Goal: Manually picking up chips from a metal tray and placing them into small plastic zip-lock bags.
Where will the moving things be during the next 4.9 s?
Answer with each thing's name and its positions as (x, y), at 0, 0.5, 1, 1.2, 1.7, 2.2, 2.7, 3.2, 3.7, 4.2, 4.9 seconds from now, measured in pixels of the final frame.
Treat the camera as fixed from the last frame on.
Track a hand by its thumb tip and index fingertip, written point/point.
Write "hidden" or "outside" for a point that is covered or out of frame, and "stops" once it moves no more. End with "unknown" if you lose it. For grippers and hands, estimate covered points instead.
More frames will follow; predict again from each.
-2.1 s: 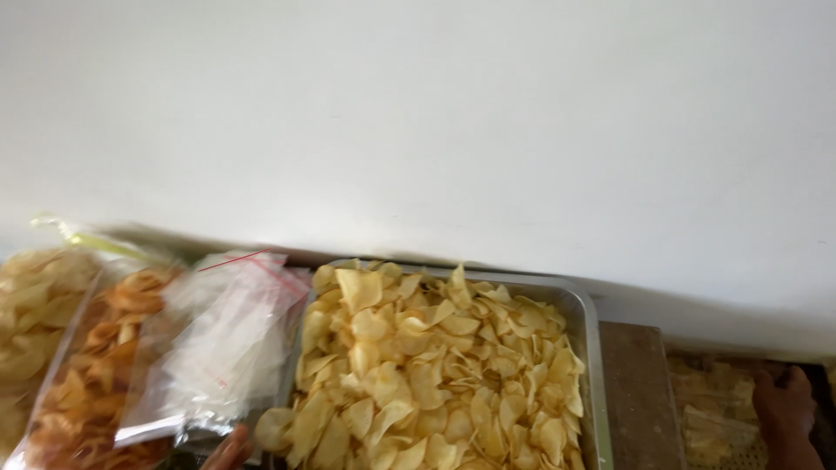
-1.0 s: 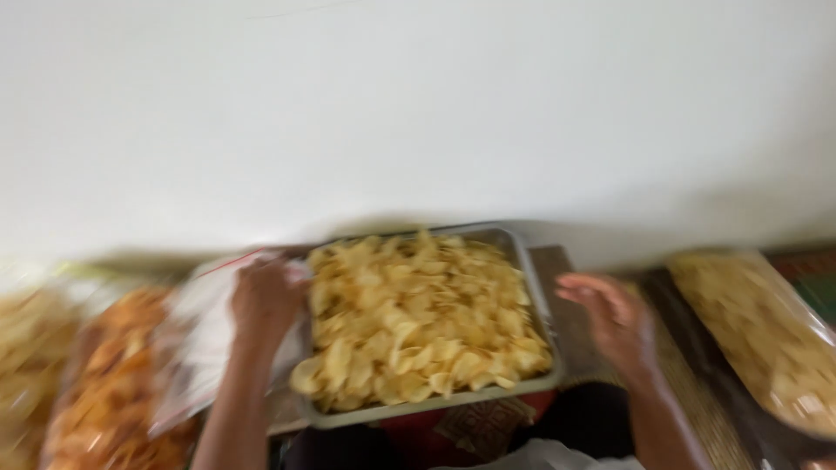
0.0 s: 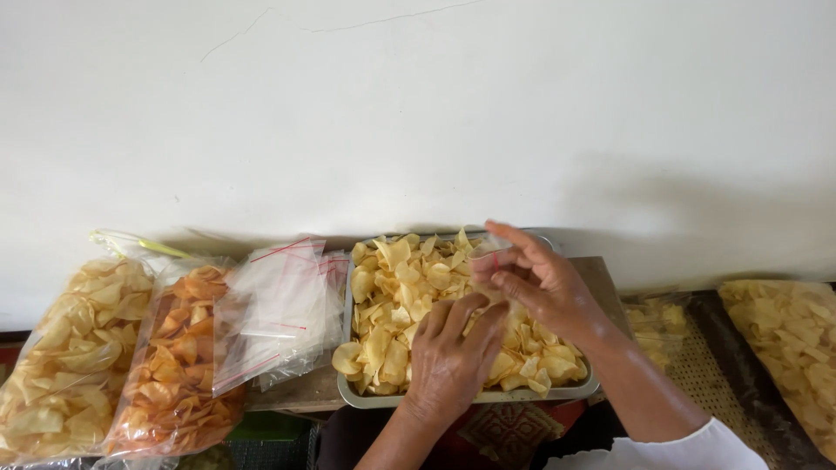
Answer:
small clear zip-lock bag with red seal: (486, 277) (502, 316) (494, 317) (494, 326) (503, 345) (497, 308) (483, 268) (476, 284) (474, 293) (480, 289) (499, 306)
left hand: (504, 320)/(499, 303) (491, 298)/(489, 296) (493, 301)/(475, 304) (500, 292)/(494, 292) (507, 298)/(499, 303) (486, 283)/(454, 258) (511, 293)/(506, 290) (516, 299)/(502, 303) (515, 315)/(503, 317) (513, 311)/(501, 315) (486, 293)/(498, 250)
right hand: (498, 279)/(490, 227) (522, 279)/(506, 230) (516, 294)/(500, 264) (512, 292)/(499, 260) (519, 299)/(505, 277) (533, 282)/(527, 277) (507, 306)/(509, 299) (507, 321)/(501, 289) (521, 309)/(507, 305) (520, 304)/(508, 301) (518, 301)/(501, 305)

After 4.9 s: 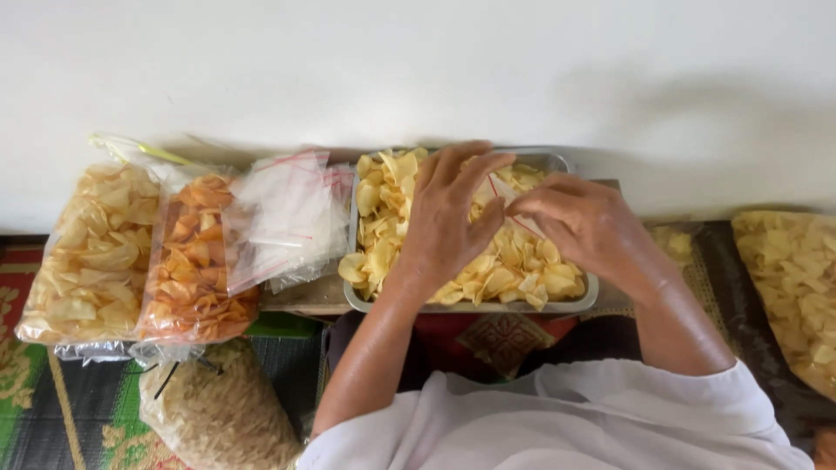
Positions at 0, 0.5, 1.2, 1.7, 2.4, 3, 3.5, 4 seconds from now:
small clear zip-lock bag with red seal: (507, 215) (500, 223) (534, 256) (532, 261) (524, 267) (526, 255) (531, 256) (511, 229)
left hand: (495, 202)/(512, 156) (506, 196)/(519, 151) (506, 214)/(507, 227) (515, 241)/(517, 237) (511, 230)/(517, 232) (513, 241)/(516, 235) (525, 263)/(516, 246) (501, 230)/(510, 217)
right hand: (527, 211)/(510, 215) (531, 225)/(530, 220) (546, 211)/(546, 222) (543, 249)/(525, 242) (556, 260)/(548, 255) (562, 264)/(545, 265) (555, 255)/(534, 240) (537, 220)/(530, 217)

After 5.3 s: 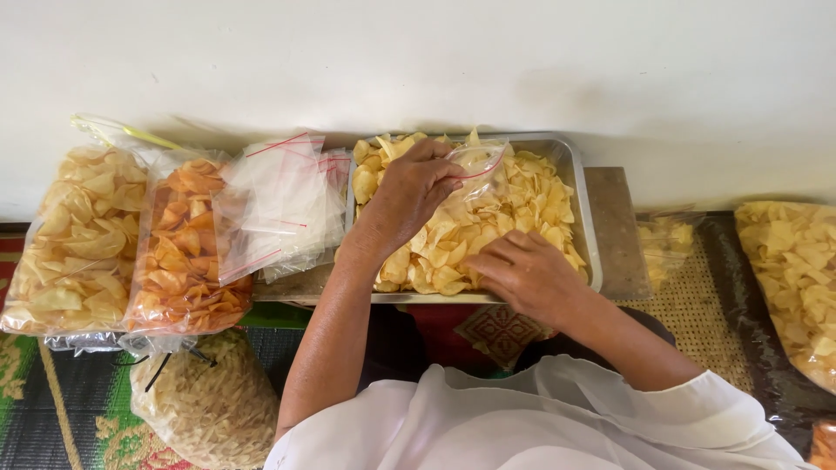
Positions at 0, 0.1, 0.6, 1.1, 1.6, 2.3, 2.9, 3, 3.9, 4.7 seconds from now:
small clear zip-lock bag with red seal: (473, 180) (473, 181) (484, 187) (501, 193) (505, 199) (505, 195) (497, 179) (499, 178) (511, 204) (502, 183)
pale yellow chip: hidden hidden (529, 209) (517, 174) (508, 183) hidden hidden hidden hidden hidden
left hand: (457, 181)/(466, 177) (456, 182)/(464, 179) (467, 192)/(473, 189) (487, 196)/(488, 193) (492, 199)/(492, 198) (497, 188)/(507, 183) (480, 170)/(493, 158) (480, 172)/(493, 158) (497, 186)/(511, 178) (485, 176)/(497, 163)
right hand: (482, 282)/(466, 261) (493, 267)/(473, 246) (544, 211)/(536, 201) (531, 174)/(536, 161) (528, 163)/(526, 160) (508, 195)/(519, 186) (531, 225)/(539, 215) (533, 225)/(540, 219) (530, 169)/(521, 174) (548, 244)/(536, 230)

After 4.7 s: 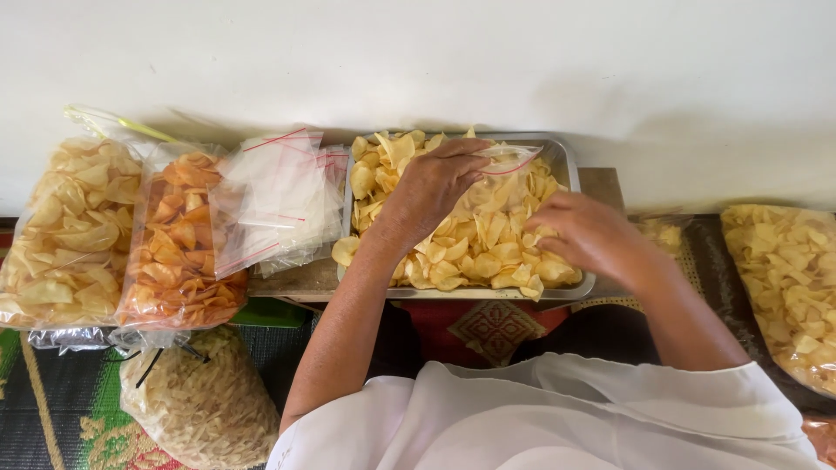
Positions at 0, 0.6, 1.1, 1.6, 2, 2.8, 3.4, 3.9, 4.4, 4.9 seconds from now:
small clear zip-lock bag with red seal: (499, 180) (504, 186) (510, 197) (507, 203) (503, 186) (498, 186) (501, 187) (506, 205) (506, 209) (502, 213)
pale yellow chip: (533, 238) (562, 160) (517, 174) hidden hidden hidden hidden hidden hidden hidden
pale yellow chip: hidden hidden hidden hidden hidden hidden (543, 256) (530, 167) (517, 176) (510, 189)
left hand: (482, 173)/(494, 161) (483, 178)/(498, 163) (495, 184)/(510, 170) (495, 184)/(513, 165) (485, 177)/(500, 157) (480, 179)/(497, 159) (479, 180)/(495, 162) (493, 190)/(511, 171) (493, 197)/(509, 169) (497, 203)/(514, 174)
right hand: (542, 242)/(531, 229) (575, 169)/(577, 161) (533, 175)/(523, 174) (531, 181)/(520, 167) (542, 305)/(523, 288) (530, 248)/(518, 243) (527, 257)/(520, 242) (549, 179)/(558, 165) (537, 189)/(533, 174) (525, 190)/(519, 180)

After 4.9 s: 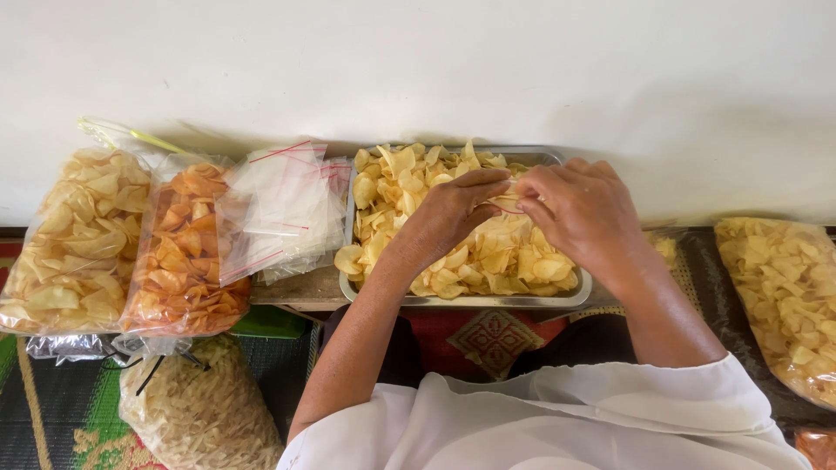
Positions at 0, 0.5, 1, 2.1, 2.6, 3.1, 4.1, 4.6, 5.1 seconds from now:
small clear zip-lock bag with red seal: (503, 222) (494, 209) (496, 205) (499, 223) (500, 227) (498, 225) (500, 213) (501, 221) (501, 230)
pale yellow chip: hidden hidden (542, 246) (515, 193) (510, 201) hidden hidden hidden hidden
pale yellow chip: hidden hidden hidden hidden hidden hidden (545, 212) (516, 199) hidden
left hand: (498, 212)/(514, 184) (481, 203)/(493, 173) (486, 201)/(496, 176) (491, 209)/(506, 187) (499, 212)/(512, 187) (502, 209)/(516, 184) (494, 207)/(506, 181) (496, 212)/(507, 183) (502, 221)/(516, 191)
right hand: (524, 199)/(519, 190) (568, 218)/(552, 216) (556, 242)/(544, 236) (539, 215)/(513, 184) (532, 200)/(520, 199) (530, 202)/(518, 201) (575, 210)/(563, 200) (539, 199)/(532, 201) (522, 204)/(516, 208)

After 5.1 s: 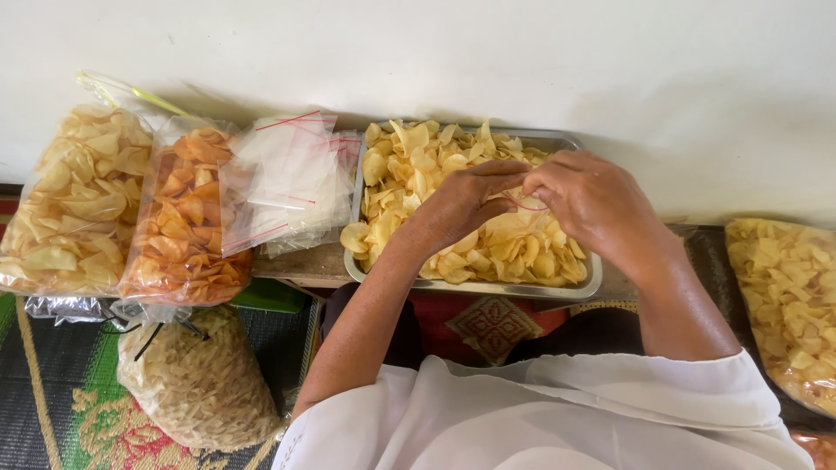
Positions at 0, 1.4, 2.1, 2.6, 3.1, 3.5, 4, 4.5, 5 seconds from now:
small clear zip-lock bag with red seal: (515, 217) (505, 177) (514, 198) (511, 200) (512, 203) (514, 202) (510, 178) stops
pale yellow chip: hidden (532, 220) (527, 176) (528, 183) hidden hidden hidden hidden hidden
left hand: (517, 208)/(534, 177) (492, 172)/(506, 150) (511, 191)/(523, 160) (508, 193)/(519, 162) (513, 198)/(526, 162) (513, 196)/(525, 164) (495, 177)/(514, 149) stops
right hand: (540, 191)/(533, 196) (551, 213)/(544, 210) (555, 162)/(536, 160) (558, 195)/(533, 172) (546, 185)/(542, 183) (554, 184)/(533, 182) (554, 227)/(550, 221) (540, 234)/(537, 231) (538, 232)/(537, 233)

